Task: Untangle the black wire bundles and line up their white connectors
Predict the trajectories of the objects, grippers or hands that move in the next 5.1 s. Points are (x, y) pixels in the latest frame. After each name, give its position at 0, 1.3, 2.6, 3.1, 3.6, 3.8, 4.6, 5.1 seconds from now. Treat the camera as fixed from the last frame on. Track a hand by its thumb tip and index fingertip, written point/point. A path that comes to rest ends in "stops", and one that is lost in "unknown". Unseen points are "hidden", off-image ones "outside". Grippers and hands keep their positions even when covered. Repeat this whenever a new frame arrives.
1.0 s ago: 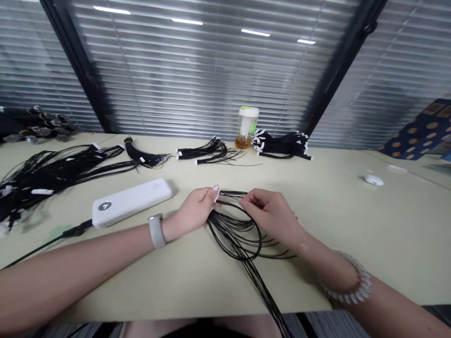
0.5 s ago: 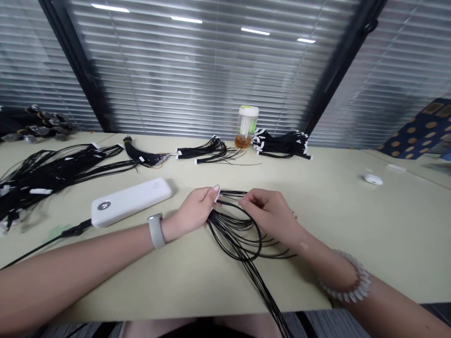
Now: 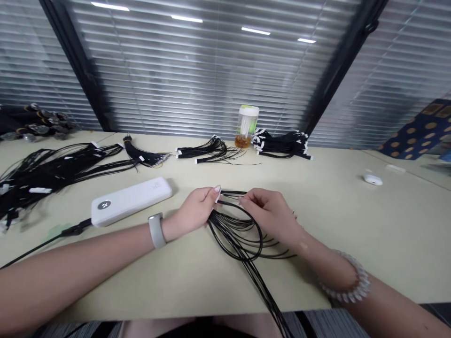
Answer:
looped black wire bundle with white connectors: (237, 230) (237, 229) (238, 238) (238, 241) (239, 242) (237, 240) (238, 225) (236, 233)
left hand: (222, 187)/(220, 206) (221, 187)/(220, 204) (221, 194)/(222, 208) (222, 196)/(224, 210) (223, 197)/(223, 211) (224, 193)/(223, 208) (221, 184)/(220, 203) (223, 187)/(221, 206)
right hand: (242, 200)/(250, 212) (241, 202)/(244, 199) (230, 227)/(244, 239) (228, 225)/(238, 243) (229, 228)/(238, 238) (237, 232)/(237, 239) (285, 172)/(280, 165) (239, 203)/(240, 210)

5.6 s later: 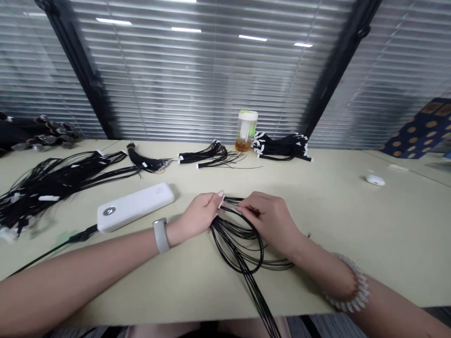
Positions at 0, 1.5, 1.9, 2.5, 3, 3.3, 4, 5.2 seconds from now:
looped black wire bundle with white connectors: (238, 238) (238, 230) (238, 233) (238, 235) (240, 231) (240, 228) (239, 239) (239, 244)
right hand: (243, 207)/(239, 214) (236, 222)/(258, 238) (234, 228)/(239, 241) (230, 229)/(247, 239) (263, 209)/(262, 216) (301, 165)/(290, 155) (237, 205)/(242, 216) (236, 209)/(245, 222)

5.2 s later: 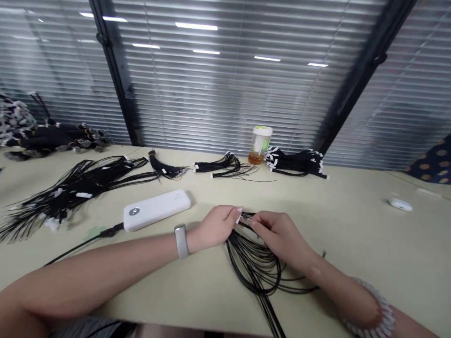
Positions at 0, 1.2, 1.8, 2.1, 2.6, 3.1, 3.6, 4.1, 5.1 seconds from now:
looped black wire bundle with white connectors: (254, 258) (255, 262) (252, 233) (251, 236) (253, 245) (254, 243) (256, 237) (253, 250) (253, 258)
left hand: (242, 208)/(235, 225) (243, 213)/(236, 229) (235, 198)/(233, 214) (236, 197)/(234, 212) (239, 202)/(236, 217) (240, 203)/(235, 218) (239, 200)/(236, 215) (242, 204)/(238, 223) (245, 208)/(235, 226)
right hand: (251, 221)/(259, 235) (248, 223)/(256, 237) (266, 221)/(292, 231) (252, 238)/(273, 253) (242, 239)/(255, 257) (270, 237)/(271, 247) (328, 181)/(319, 172) (259, 220)/(257, 228) (255, 222)/(253, 230)

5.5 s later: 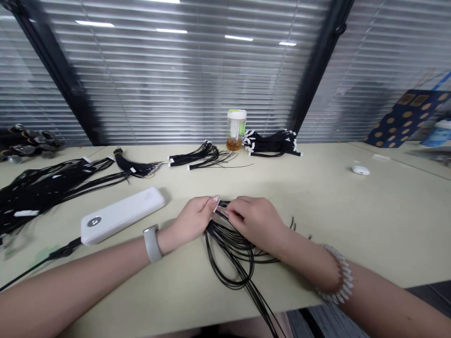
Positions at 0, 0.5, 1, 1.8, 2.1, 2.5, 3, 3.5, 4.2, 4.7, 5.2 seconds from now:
looped black wire bundle with white connectors: (230, 246) (231, 248) (232, 248) (229, 223) (232, 229) (233, 230) (235, 230) (234, 232) (235, 238) (235, 239) (234, 242)
left hand: (219, 197)/(212, 216) (221, 199)/(215, 218) (221, 200)/(215, 219) (208, 186)/(206, 205) (211, 191)/(208, 207) (213, 192)/(209, 207) (214, 191)/(209, 209) (214, 192)/(210, 211) (217, 198)/(212, 213) stops
right hand: (231, 211)/(231, 218) (228, 210)/(230, 217) (229, 210)/(230, 217) (226, 226)/(234, 240) (220, 224)/(231, 239) (221, 225)/(232, 237) (272, 170)/(264, 164) (236, 205)/(238, 213) (234, 202)/(239, 215) (232, 205)/(236, 218) (228, 207)/(232, 219)

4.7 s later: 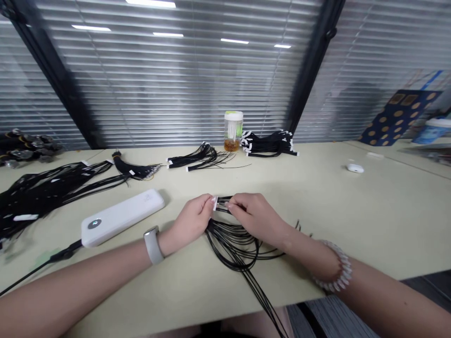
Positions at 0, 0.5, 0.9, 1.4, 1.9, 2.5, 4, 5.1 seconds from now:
looped black wire bundle with white connectors: (234, 238) (233, 241) (232, 234) (226, 222) (228, 224) (231, 228) stops
left hand: (216, 199)/(212, 214) (218, 198)/(213, 214) (217, 197)/(211, 214) (209, 188)/(207, 205) (211, 190)/(209, 206) (214, 196)/(210, 210) (212, 192)/(211, 210) (212, 189)/(210, 209)
right hand: (231, 204)/(235, 217) (227, 207)/(231, 218) (234, 205)/(234, 210) (226, 229)/(248, 239) (226, 230)/(234, 245) (228, 228)/(230, 238) (237, 199)/(234, 204) (240, 205)/(237, 211)

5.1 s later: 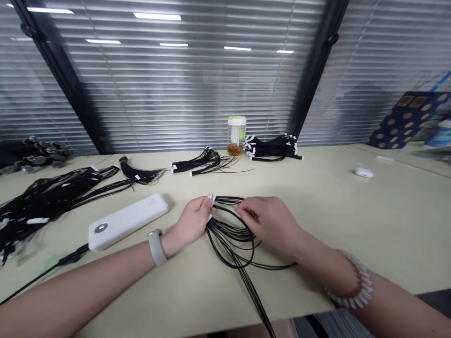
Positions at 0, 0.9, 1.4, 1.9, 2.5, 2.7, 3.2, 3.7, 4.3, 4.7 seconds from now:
looped black wire bundle with white connectors: (232, 235) (235, 243) (236, 247) (229, 227) (231, 229) (233, 228) (235, 232) (233, 237) stops
left hand: (216, 194)/(214, 213) (222, 201)/(217, 220) (222, 203)/(218, 220) (211, 192)/(211, 208) (213, 194)/(212, 211) (213, 193)/(212, 211) (216, 195)/(215, 213) (217, 198)/(214, 216) stops
right hand: (243, 210)/(241, 216) (234, 213)/(233, 218) (233, 214)/(235, 216) (235, 242)/(257, 252) (235, 237)/(234, 244) (254, 214)/(250, 220) (269, 175)/(277, 149) (238, 209)/(240, 220) stops

